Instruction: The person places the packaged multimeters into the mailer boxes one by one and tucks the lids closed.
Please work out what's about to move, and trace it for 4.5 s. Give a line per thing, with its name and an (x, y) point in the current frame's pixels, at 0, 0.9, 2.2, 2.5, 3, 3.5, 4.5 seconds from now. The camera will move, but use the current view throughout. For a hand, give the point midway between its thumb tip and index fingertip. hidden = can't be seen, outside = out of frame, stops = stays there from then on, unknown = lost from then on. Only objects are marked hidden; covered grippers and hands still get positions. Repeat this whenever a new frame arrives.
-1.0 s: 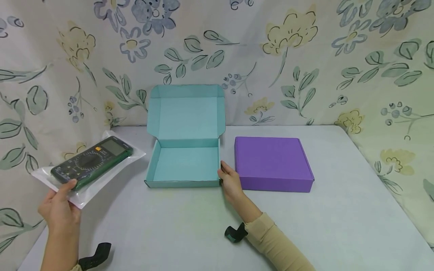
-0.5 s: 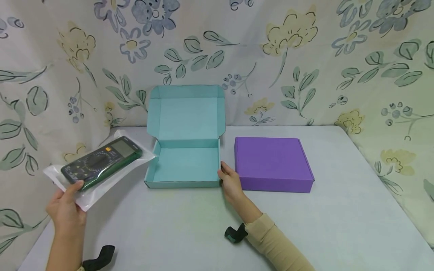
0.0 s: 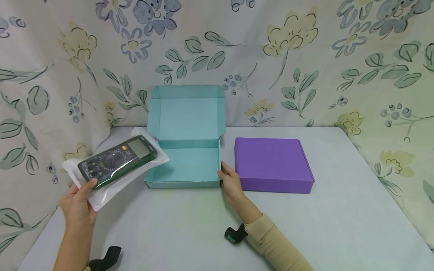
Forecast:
bagged green multimeter: hidden (146, 165) (166, 162) (169, 159) (177, 157) (184, 156) (182, 158)

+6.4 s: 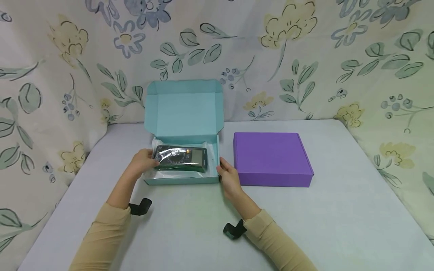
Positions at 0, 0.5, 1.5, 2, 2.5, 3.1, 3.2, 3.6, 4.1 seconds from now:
left hand: (154, 159) (157, 160) (158, 160) (157, 153) (125, 127) (132, 121) (132, 121) (134, 122) (136, 128)

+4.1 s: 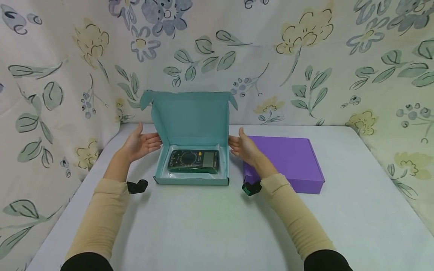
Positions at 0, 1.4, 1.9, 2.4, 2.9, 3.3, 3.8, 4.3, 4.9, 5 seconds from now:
teal mailer box: (193, 143) (192, 151) (193, 151) (194, 152) (194, 153) (194, 156) stops
left hand: (149, 128) (155, 129) (155, 130) (151, 136) (139, 134) (146, 145) (147, 153) (155, 165) (155, 176) (155, 177)
right hand: (234, 132) (227, 134) (229, 136) (233, 133) (238, 131) (234, 146) (231, 154) (229, 164) (231, 171) (231, 172)

